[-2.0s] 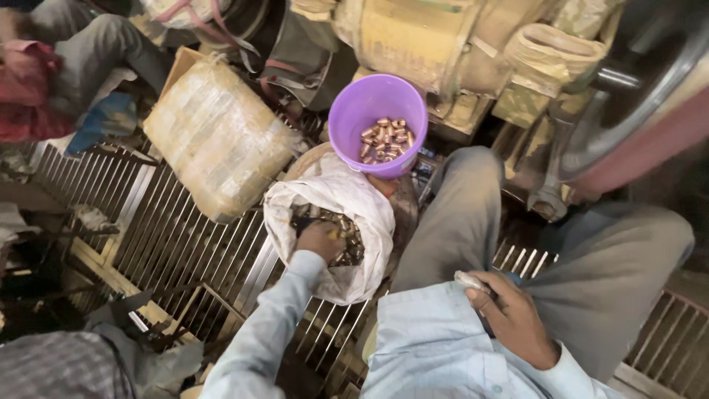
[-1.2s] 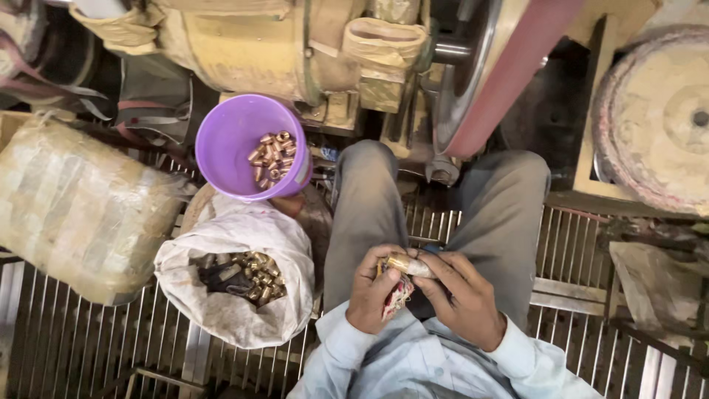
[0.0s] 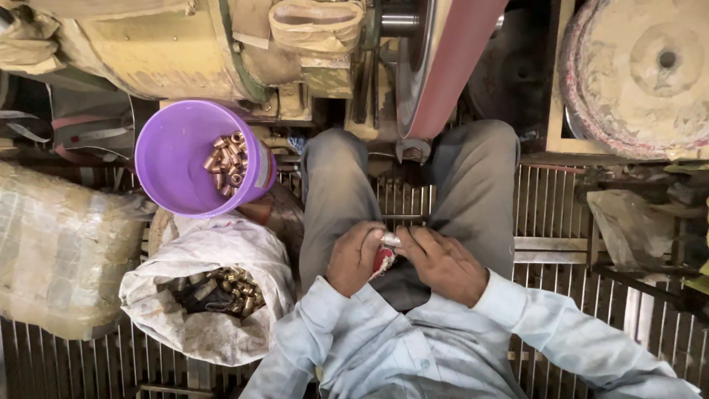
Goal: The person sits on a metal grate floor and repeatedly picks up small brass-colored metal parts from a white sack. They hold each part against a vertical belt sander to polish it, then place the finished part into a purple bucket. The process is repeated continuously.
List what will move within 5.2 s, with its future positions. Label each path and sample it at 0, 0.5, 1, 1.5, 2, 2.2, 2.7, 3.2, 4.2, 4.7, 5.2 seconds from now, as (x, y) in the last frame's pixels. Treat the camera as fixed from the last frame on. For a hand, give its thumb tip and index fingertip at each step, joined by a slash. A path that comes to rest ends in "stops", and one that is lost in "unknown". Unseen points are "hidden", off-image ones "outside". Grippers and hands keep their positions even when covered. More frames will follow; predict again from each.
white-wrapped metal holder rod: (393, 241) (390, 237) (385, 239) (440, 244) (436, 214) (441, 192) (437, 158) (434, 149) (431, 152) (437, 149) (431, 149)
red and yellow cloth pad: (383, 260) (379, 255) (378, 253) (375, 236) (405, 237) (407, 212) (415, 176) (414, 168) stops
small brass fitting: hidden hidden hidden (413, 240) (414, 213) (417, 191) (416, 156) (415, 149) stops
left hand: (377, 231)/(382, 228) (370, 224)/(377, 226) (368, 224)/(374, 227) (371, 232)/(364, 207) (409, 226)/(410, 203) (409, 202)/(409, 179) (413, 165)/(416, 164) (413, 155)/(419, 154) (413, 157)/(417, 156) (413, 160)/(419, 154) (410, 154)/(416, 151)
right hand: (405, 257)/(402, 228) (389, 249)/(396, 229) (393, 234)/(384, 244) (435, 257)/(435, 238) (438, 228)/(430, 205) (441, 202)/(439, 180) (443, 164)/(441, 148) (441, 157)/(438, 144) (436, 142)/(434, 165) (443, 158)/(442, 141) (442, 156)/(437, 142)

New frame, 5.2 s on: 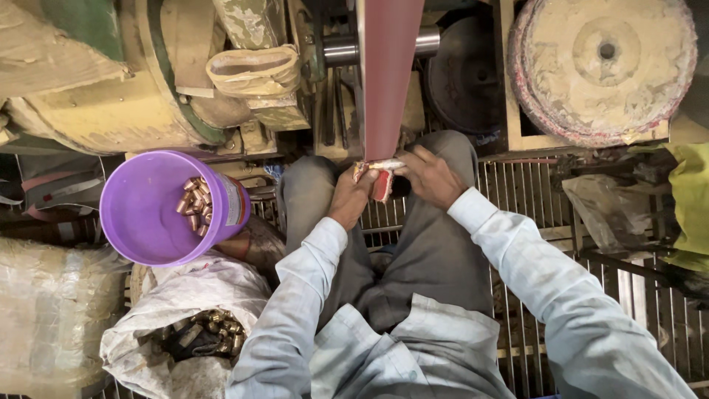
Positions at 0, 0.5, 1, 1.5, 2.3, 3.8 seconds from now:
white-wrapped metal holder rod: (392, 165) (394, 165) (386, 166) (407, 173) (390, 164) (299, 255)
red and yellow cloth pad: (379, 183) (377, 183) (376, 184) (385, 193) (380, 184) (158, 246)
small brass fitting: (374, 165) (374, 165) (372, 166) (385, 174) (374, 164) (160, 237)
left hand: (375, 172)/(381, 168) (374, 170)/(380, 168) (372, 170)/(379, 168) (382, 185)/(385, 172) (375, 172)/(382, 168) (161, 236)/(144, 246)
right hand: (405, 171)/(397, 157) (397, 167)/(394, 160) (394, 161)/(402, 176) (409, 180)/(411, 167) (400, 163)/(401, 161) (303, 263)/(301, 247)

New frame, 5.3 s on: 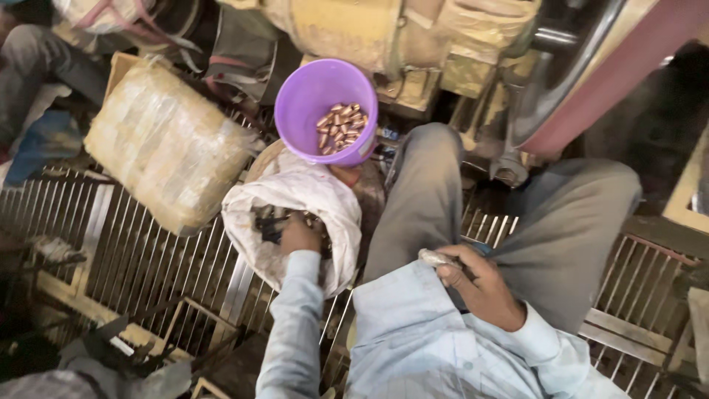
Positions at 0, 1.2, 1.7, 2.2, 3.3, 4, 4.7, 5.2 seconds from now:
white-wrapped metal holder rod: (436, 259) (478, 258) (482, 266) (487, 273) (533, 258) (533, 242) (550, 181) (546, 174)
red and yellow cloth pad: hidden (442, 279) (456, 284) (460, 285) (471, 225) (503, 246) (513, 191) (513, 185)
small brass fitting: hidden (457, 249) (463, 258) (466, 264) (511, 246) (513, 233) (527, 176) (523, 169)
left hand: (317, 221)/(302, 219) (454, 259)/(461, 241) (452, 262)/(467, 247) (448, 265)/(468, 249) (473, 230)/(468, 198) (508, 242)/(516, 220) (517, 181)/(524, 179) (518, 171)/(526, 174)
right hand: (441, 269)/(435, 255) (492, 274)/(487, 253) (491, 286)/(493, 252) (487, 284)/(491, 266) (557, 256)/(532, 278) (545, 239)/(532, 243) (552, 189)/(563, 172) (547, 183)/(555, 166)

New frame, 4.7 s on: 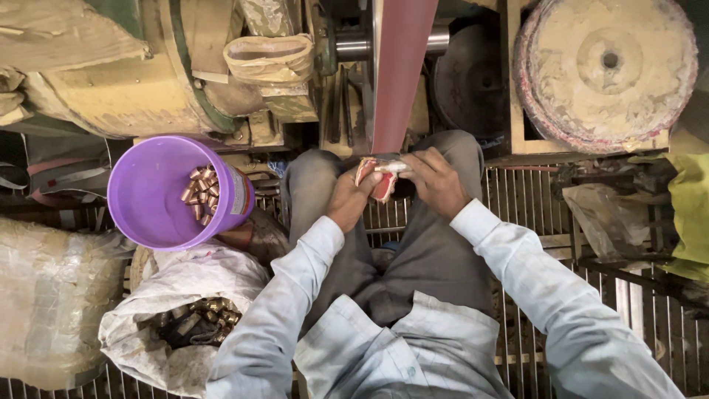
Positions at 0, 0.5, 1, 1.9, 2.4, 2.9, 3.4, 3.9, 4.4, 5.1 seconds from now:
right hand: (405, 172)/(404, 156) (401, 167)/(398, 151) (401, 164)/(398, 153) (399, 157)/(406, 167) (406, 170)/(407, 154) (400, 162)/(399, 150) (399, 158)/(401, 156) (401, 148)/(405, 167) (409, 174)/(407, 162) (402, 156)/(400, 150)

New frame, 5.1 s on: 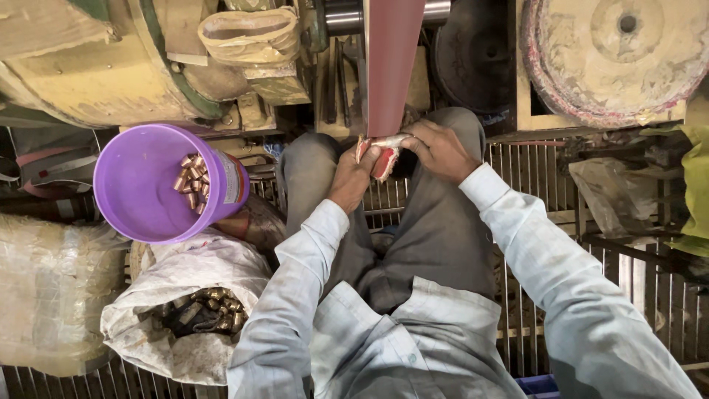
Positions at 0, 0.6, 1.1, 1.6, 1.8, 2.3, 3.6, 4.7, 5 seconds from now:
white-wrapped metal holder rod: (394, 141) (403, 148) (405, 216) (402, 188) (402, 150) (391, 143) (301, 245) (338, 264) (346, 242)
red and yellow cloth pad: (381, 161) (383, 169) (377, 231) (379, 207) (383, 168) (380, 160) (166, 217) hidden hidden
small brass fitting: (378, 142) (381, 147) (376, 211) (379, 187) (381, 149) (376, 143) (158, 204) hidden hidden
left hand: (377, 147)/(387, 144) (378, 154)/(387, 149) (370, 218)/(380, 199) (377, 196)/(384, 178) (378, 157)/(387, 149) (376, 147)/(386, 149) (121, 196)/(150, 213) (253, 279)/(236, 271) (251, 260)/(240, 269)
right hand: (406, 141)/(403, 134) (409, 133)/(418, 158) (407, 230)/(409, 206) (410, 199)/(408, 177) (407, 156)/(406, 140) (405, 143)/(403, 138) (303, 256)/(304, 237) (344, 269)/(338, 263) (351, 247)/(345, 239)

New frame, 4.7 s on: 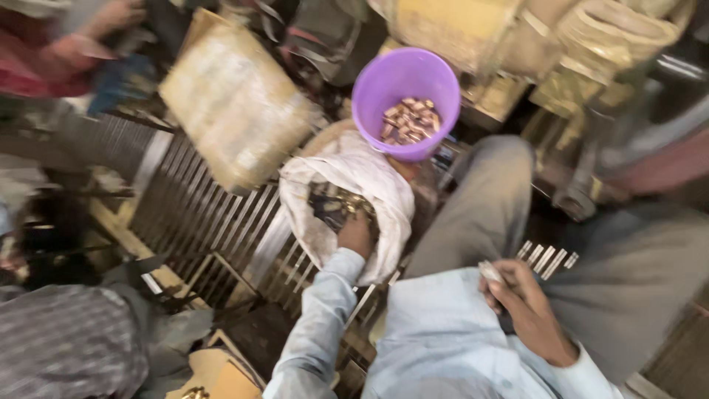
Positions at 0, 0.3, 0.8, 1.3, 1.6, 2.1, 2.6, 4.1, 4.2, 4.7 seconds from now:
white-wrapped metal holder rod: (491, 274) (493, 261) (486, 259) (519, 280) (543, 306) (545, 311) (529, 300) (521, 307) (524, 315) (515, 352)
red and yellow cloth pad: hidden hidden hidden (414, 268) (477, 292) (495, 294) (492, 304) (499, 309) (510, 317) hidden
small brass fitting: hidden hidden hidden (433, 247) (504, 289) (523, 300) (516, 292) (513, 298) hidden hidden
left hand: (369, 227)/(361, 212) (377, 213)/(361, 213) (378, 216)/(367, 203) (425, 254)/(431, 238) (501, 303)/(506, 283) (517, 312)/(534, 292) (507, 299)/(526, 286) (519, 265)/(513, 288) (532, 278)/(515, 298) (535, 311)/(520, 326)
right hand: (496, 282)/(489, 273) (497, 269)/(493, 258) (487, 265)/(488, 254) (514, 291)/(523, 268) (540, 322)/(549, 296) (545, 329)/(547, 305) (533, 322)/(541, 296) (517, 323)/(536, 303) (518, 328)/(536, 308) (510, 363)/(534, 350)

